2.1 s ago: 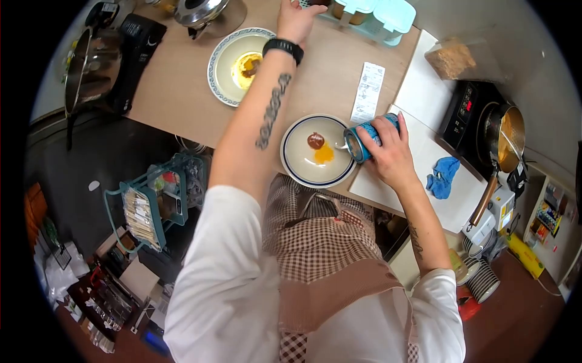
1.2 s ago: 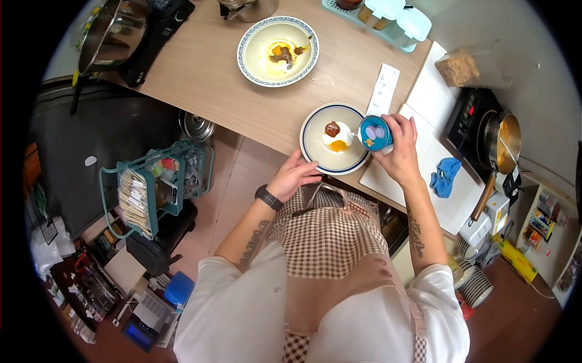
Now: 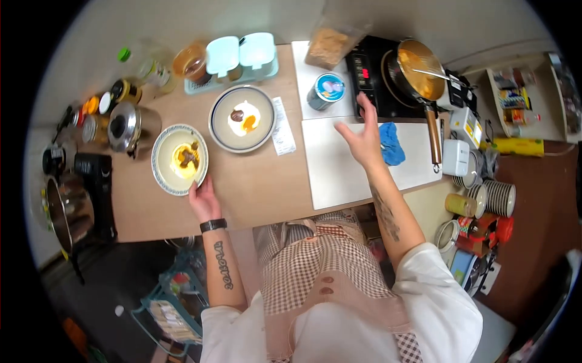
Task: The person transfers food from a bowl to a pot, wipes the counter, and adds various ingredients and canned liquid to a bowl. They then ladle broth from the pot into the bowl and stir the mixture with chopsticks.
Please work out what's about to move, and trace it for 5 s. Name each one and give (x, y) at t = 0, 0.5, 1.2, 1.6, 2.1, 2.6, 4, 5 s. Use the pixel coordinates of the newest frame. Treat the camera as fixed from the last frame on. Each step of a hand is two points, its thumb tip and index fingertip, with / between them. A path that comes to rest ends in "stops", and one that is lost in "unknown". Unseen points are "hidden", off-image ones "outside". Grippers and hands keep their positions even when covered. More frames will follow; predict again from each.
bowl with blue patterned rim: (180, 160) (260, 184) (393, 138) (370, 159) (372, 162) (372, 162) (394, 115) (392, 106)
metal ladle with white handle: (435, 75) (435, 75) (451, 92) (442, 93) (443, 91) (447, 93) (444, 93) (439, 107)
left hand: (193, 182)/(191, 173) (260, 222)/(247, 203) (376, 166)/(362, 144) (354, 187)/(343, 169) (349, 184)/(330, 167) (390, 120)/(391, 100) (388, 139)/(372, 119) (385, 130)/(372, 111)
right hand: (336, 125)/(360, 95) (463, 89)/(457, 90) (473, 102)/(467, 97) (468, 107)/(461, 102) (467, 108)/(461, 102) (469, 113)/(465, 107) (473, 103)/(466, 101) (475, 131)/(472, 125)

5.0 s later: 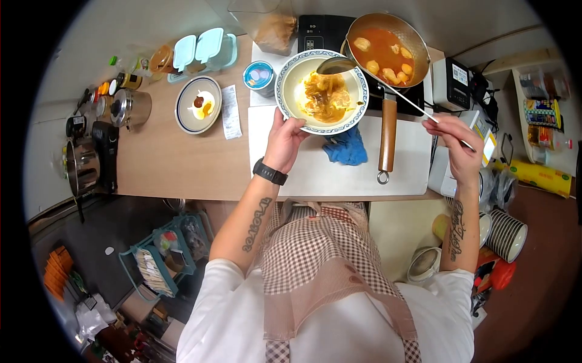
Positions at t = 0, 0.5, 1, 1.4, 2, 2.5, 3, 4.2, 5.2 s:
metal ladle with white handle: (397, 94) (430, 71) (432, 75) (412, 85) (433, 63) (428, 74) (414, 80) (426, 78) (432, 68)
right hand: (444, 131)/(436, 122) (454, 86)/(446, 80) (479, 92)/(467, 87) (466, 99)/(452, 93) (455, 91)/(447, 82) (467, 88)/(456, 85) (468, 97)/(454, 90) (475, 94)/(462, 89) (456, 92)/(448, 83)

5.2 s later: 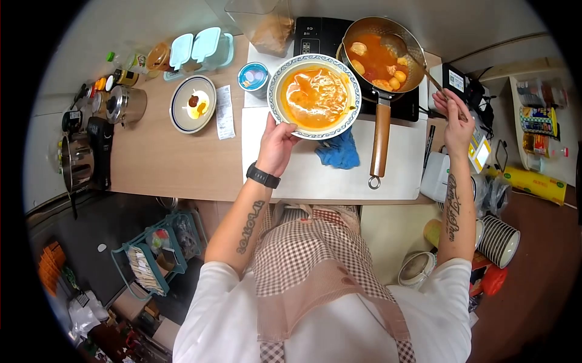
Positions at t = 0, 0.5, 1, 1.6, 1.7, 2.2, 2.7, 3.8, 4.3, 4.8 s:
bowl with blue patterned rim: (315, 96) (316, 99) (314, 102) (307, 132) (307, 144) (300, 166) (297, 164) (287, 163) (284, 164) (275, 164)
metal ladle with white handle: (427, 74) (423, 87) (390, 98) (404, 90) stops
long thin metal tongs: hidden hidden hidden hidden hidden (393, 309) (343, 229) (326, 198) (319, 184) (307, 192)
left hand: (291, 124)/(288, 103) (292, 127)/(290, 105) (291, 129)/(287, 107) (274, 161)/(275, 144) (273, 168)/(277, 155) (267, 179)/(270, 167) (271, 178)/(276, 162) (261, 174)/(263, 159) (257, 174)/(261, 159) (247, 170)/(251, 158)
right hand: (451, 98)/(443, 89) (472, 105)/(459, 99) (444, 130)/(432, 118) (424, 128)/(415, 118) (412, 173)/(407, 164) (388, 313)/(392, 313) (351, 256)/(361, 244) (353, 209)/(355, 203) (345, 194)/(344, 184) (335, 196)/(333, 188)

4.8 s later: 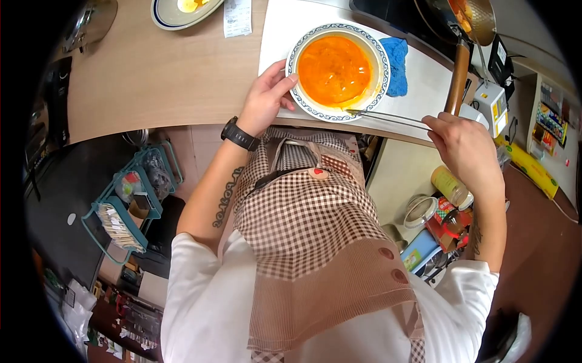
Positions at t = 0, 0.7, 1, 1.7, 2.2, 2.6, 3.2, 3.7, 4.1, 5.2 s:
bowl with blue patterned rim: (338, 73) (332, 73) (331, 73) (330, 73) (331, 73) (332, 73) (335, 73) (352, 73) stops
long thin metal tongs: (394, 119) (391, 109) (392, 117) (391, 116) (392, 118) (392, 100) (376, 91) (370, 92) (385, 106) (379, 111)
left hand: (296, 74)/(296, 61) (286, 76)/(289, 63) (287, 75)/(288, 62) (285, 76)/(286, 64) (286, 75)/(288, 63) (288, 76)/(289, 65) (292, 77)/(291, 64) (288, 90)/(291, 78) (261, 103)/(266, 95) (246, 113)/(250, 106)
right hand: (438, 132)/(433, 122) (437, 123)/(431, 111) (438, 128)/(434, 118) (437, 128)/(433, 119) (437, 135)/(433, 123) (431, 114)/(428, 105) (407, 119)/(407, 103) (394, 127)/(397, 111) (399, 134)/(402, 119) (398, 139)/(402, 122)

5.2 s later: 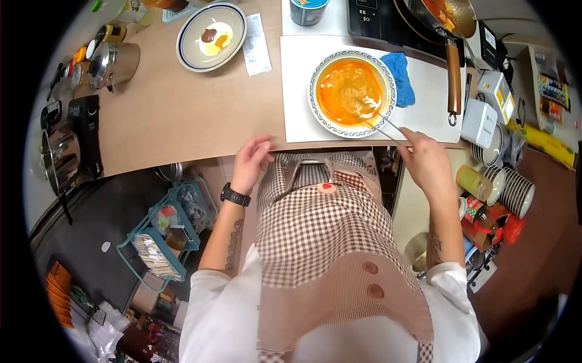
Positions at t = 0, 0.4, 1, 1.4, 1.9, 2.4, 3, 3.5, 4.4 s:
long thin metal tongs: (380, 123) (382, 109) (381, 114) (376, 121) (376, 114) (373, 108) (374, 117) (375, 109) (382, 118)
left hand: (266, 143)/(270, 137) (273, 148)/(276, 142) (272, 153)/(274, 147) (269, 156)/(272, 149) (263, 166)/(265, 159) (258, 171)/(260, 164) (259, 167)/(261, 160) (260, 172)/(261, 165) (262, 172)/(262, 165)
right hand: (403, 145)/(403, 129) (400, 139)/(402, 123) (394, 135)/(397, 120) (399, 146)/(399, 131) (388, 137)/(391, 122) (396, 135)/(400, 122) (390, 141)/(394, 127) (396, 143)/(400, 129) (401, 143)/(405, 129)

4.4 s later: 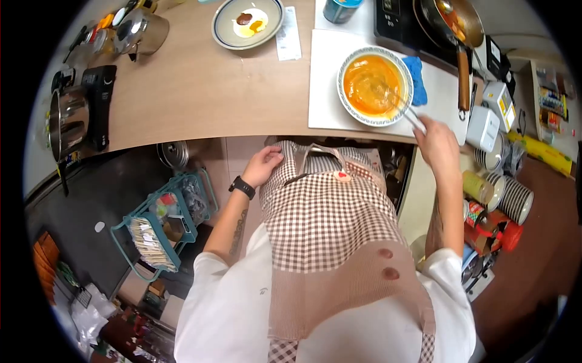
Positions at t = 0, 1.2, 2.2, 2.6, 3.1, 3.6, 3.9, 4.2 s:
left hand: (280, 156)/(280, 149) (274, 148)/(272, 141) (272, 157)/(272, 150) (277, 151)/(278, 145) (274, 143)/(275, 137) (272, 132)/(274, 125) (276, 135)/(278, 129) (282, 141)/(283, 134)
right hand: (419, 130)/(422, 120) (420, 138)/(423, 128) (417, 129)/(421, 117) (410, 126)/(413, 116) (414, 134)/(419, 124) (412, 128)/(416, 118) (419, 139)/(420, 130) (414, 135)/(414, 128)

